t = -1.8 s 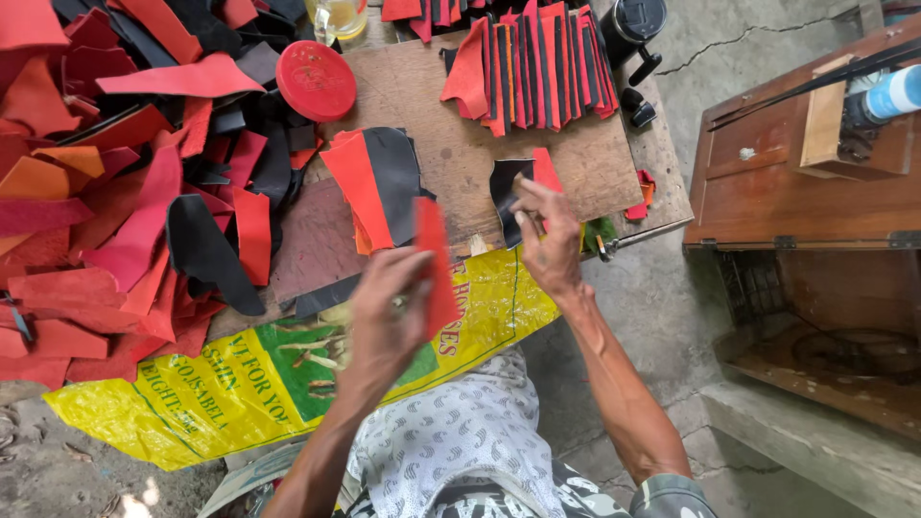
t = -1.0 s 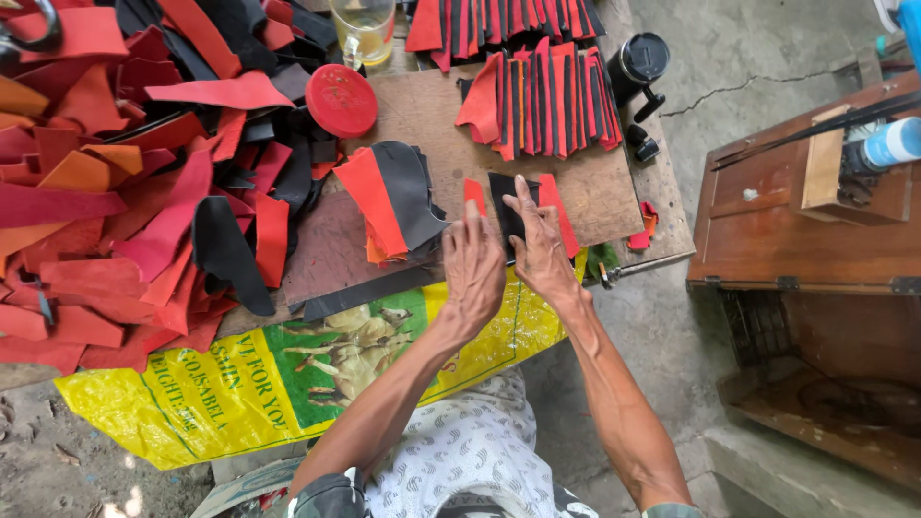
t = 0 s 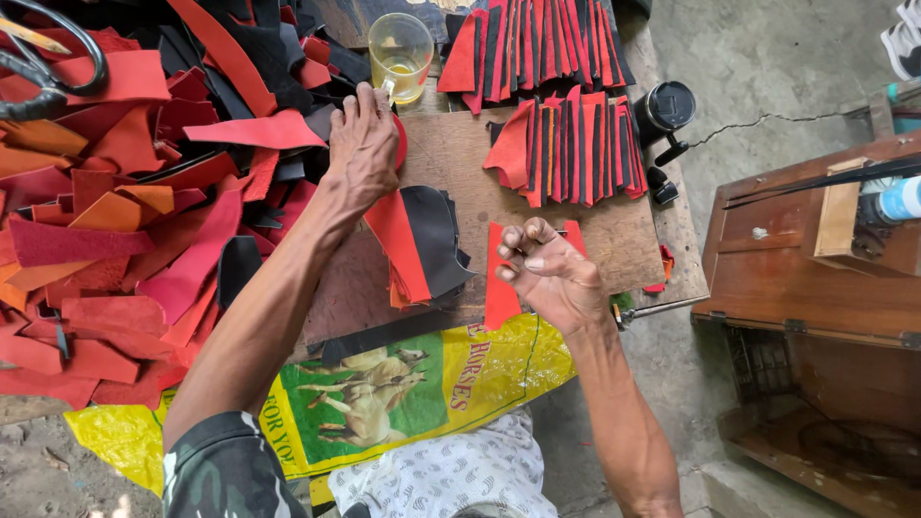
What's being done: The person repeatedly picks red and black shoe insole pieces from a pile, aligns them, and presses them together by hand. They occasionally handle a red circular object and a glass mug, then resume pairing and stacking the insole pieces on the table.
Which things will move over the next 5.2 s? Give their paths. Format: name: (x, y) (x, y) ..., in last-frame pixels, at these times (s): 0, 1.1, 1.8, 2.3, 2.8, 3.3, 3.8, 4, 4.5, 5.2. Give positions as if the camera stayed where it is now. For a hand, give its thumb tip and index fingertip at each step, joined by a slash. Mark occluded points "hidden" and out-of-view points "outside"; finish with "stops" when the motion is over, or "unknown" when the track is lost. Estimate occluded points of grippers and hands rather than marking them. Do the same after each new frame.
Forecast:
red round lid: (393, 141) (450, 213) (431, 238) (439, 250) (444, 259) (458, 281) (431, 234) (404, 144) (410, 44) (402, 46)
left hand: (383, 174)/(377, 90) (446, 255)/(451, 137) (412, 226)/(431, 180) (402, 238)/(435, 188) (415, 233)/(450, 196) (423, 248)/(477, 216) (382, 199)/(424, 179) (396, 138)/(376, 102) (446, 71)/outside (468, 141)/(462, 105)
right hand: (534, 266)/(536, 237) (458, 250)/(456, 191) (443, 292)/(449, 225) (443, 305)/(460, 256) (464, 294)/(459, 266) (489, 324)/(473, 275) (520, 272)/(488, 271) (519, 234)/(516, 187) (510, 219)/(524, 167) (619, 269)/(641, 236)

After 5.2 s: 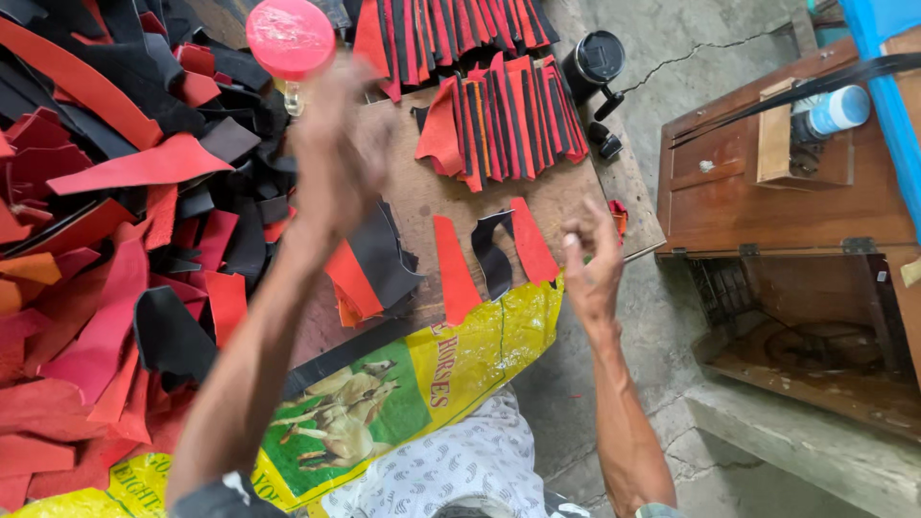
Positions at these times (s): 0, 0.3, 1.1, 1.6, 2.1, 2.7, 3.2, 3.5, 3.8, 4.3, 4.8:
black curved piece: (491, 253) (491, 253) (487, 239) (473, 267) stops
wide red tapered piece: (532, 242) (532, 242) (577, 261) (421, 334) (441, 313) (424, 329) (415, 325) (435, 309) (453, 308) (428, 329) (398, 336)
black tapered piece: hidden hidden (555, 226) (382, 315) (329, 363) (372, 336) (379, 345) (363, 324) (358, 352) (377, 340) (365, 341)
left hand: (386, 132)/(369, 95) (475, 264)/(492, 245) (490, 277)/(501, 256) (400, 310)/(415, 316) (321, 360)/(324, 349) (386, 345)/(373, 309) (391, 361)/(380, 304) (363, 333)/(344, 317) (355, 347)/(328, 303) (396, 351)/(369, 296) (379, 346)/(359, 294)
right hand: (568, 234)/(584, 196) (540, 259)/(560, 219) (568, 282)/(604, 228) (420, 361)/(447, 316) (462, 311)/(481, 244) (440, 344)/(431, 322) (428, 349)/(424, 313) (444, 336)/(444, 306) (459, 332)/(461, 305) (439, 353)/(430, 314) (406, 364)/(402, 326)

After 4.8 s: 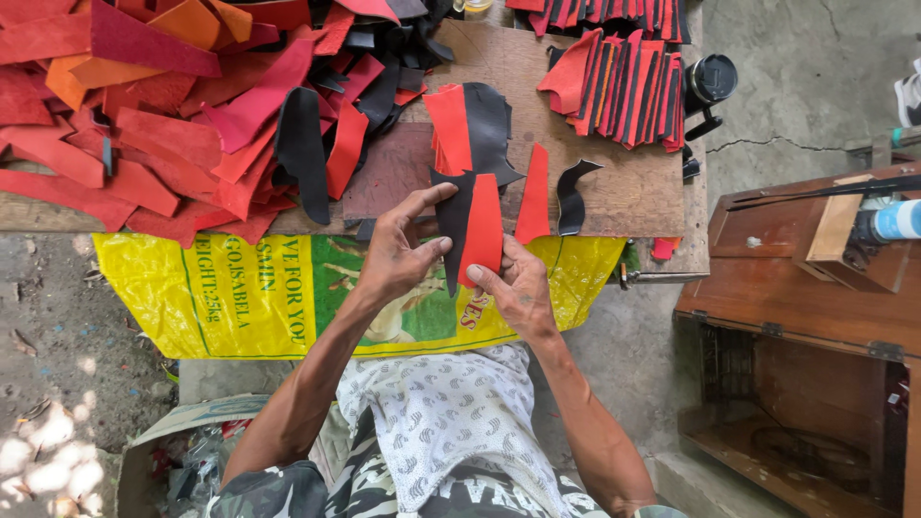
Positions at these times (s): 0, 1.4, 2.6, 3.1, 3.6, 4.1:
glass mug: (473, 7) (473, 7) outside outside outside outside
wide red tapered piece: (482, 230) (488, 129) (499, 85) stops
black tapered piece: (452, 223) (455, 133) (466, 123) stops
left hand: (450, 243)/(455, 187) (450, 138)/(447, 105) unknown
right hand: (469, 268)/(474, 237) (512, 167)/(539, 114) (466, 21)/outside (459, 1)/outside (521, 35)/outside (503, 89)/(477, 17)

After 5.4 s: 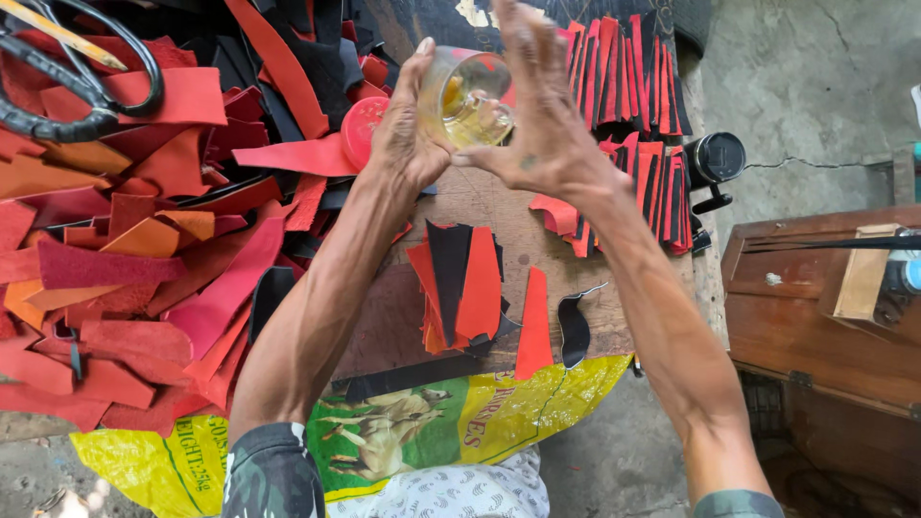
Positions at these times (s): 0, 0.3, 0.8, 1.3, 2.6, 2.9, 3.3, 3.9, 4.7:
glass mug: (466, 101) (479, 59) (463, 82) stops
black tapered piece: (449, 270) (449, 270) (450, 268) (458, 319) (468, 371) (467, 375) (467, 374) (453, 342) (448, 310)
left hand: (420, 45)/(452, 41) (427, 81)/(416, 62) (447, 267)/(439, 224) (450, 306)/(447, 258) (475, 374)/(478, 304) (474, 376)/(475, 304) (475, 376)/(475, 303) (465, 357)/(444, 272) (471, 353)/(448, 274)
right hand: (461, 150)/outside (469, 92)/outside (454, 102)/(489, 2) (495, 293)/(505, 247) (503, 340)/(498, 293) (499, 350)/(494, 302) (500, 358)/(496, 299) (486, 395)/(477, 339) (479, 404)/(479, 332)

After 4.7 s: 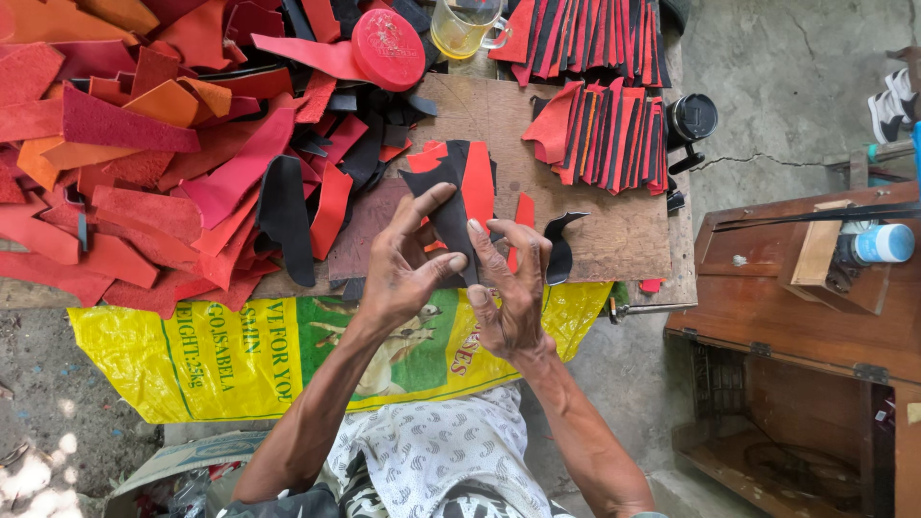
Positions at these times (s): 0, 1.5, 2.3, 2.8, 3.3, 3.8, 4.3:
wide red tapered piece: (478, 183) (478, 183) (524, 188) (641, 253) stops
black tapered piece: (448, 211) (465, 253) (424, 180) (618, 237) (623, 224) (621, 234) (621, 234)
left hand: (465, 261)/(447, 187) (453, 293)/(463, 217) (426, 212)/(431, 168) (604, 262)/(624, 231) (616, 249)/(629, 225) (539, 271)/(565, 250) (405, 109)/(391, 2)
right hand: (474, 289)/(476, 231) (501, 248)/(497, 191) (532, 216)/(577, 164) (639, 263)/(670, 239) (631, 264)/(668, 241) (651, 251)/(675, 229) (564, 103)/(487, 101)

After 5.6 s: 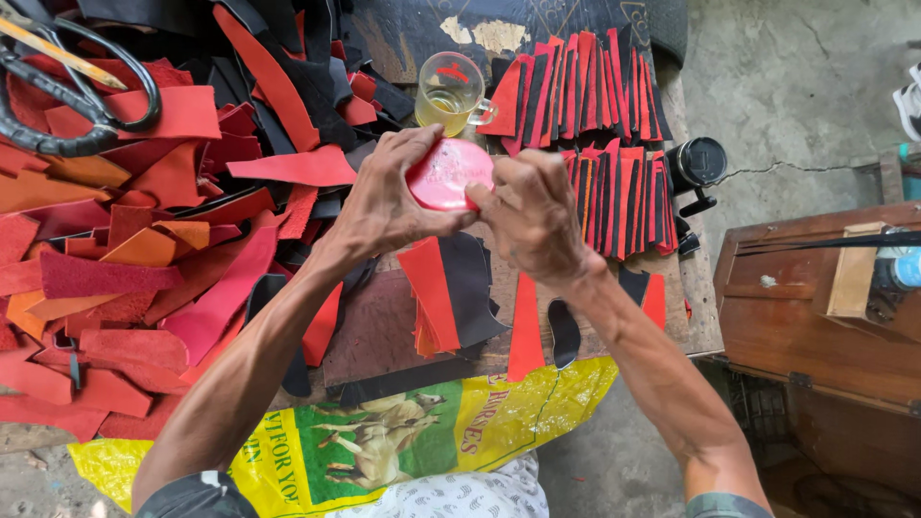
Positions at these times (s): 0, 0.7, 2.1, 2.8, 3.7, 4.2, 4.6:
red round lid: (450, 176) (455, 89) (449, 86) (449, 86) (449, 86) (449, 86) hidden
red flared piece: hidden hidden (554, 177) (457, 260) (436, 387) (434, 396) (427, 391)
black pointed piece: hidden hidden (527, 177) (488, 302) (499, 347) (504, 369) (496, 374)
left hand: (464, 220)/(430, 121) (472, 135)/(459, 51) (545, 219)/(565, 205) (461, 260)/(459, 225) (436, 375)/(428, 336) (437, 387)/(430, 363) (432, 390)/(424, 372)
right hand: (472, 202)/(479, 184) (495, 138)/(534, 70) (569, 217)/(584, 172) (569, 236)/(584, 212) (465, 407)/(467, 392) (503, 393)/(508, 344) (489, 399)/(506, 348)

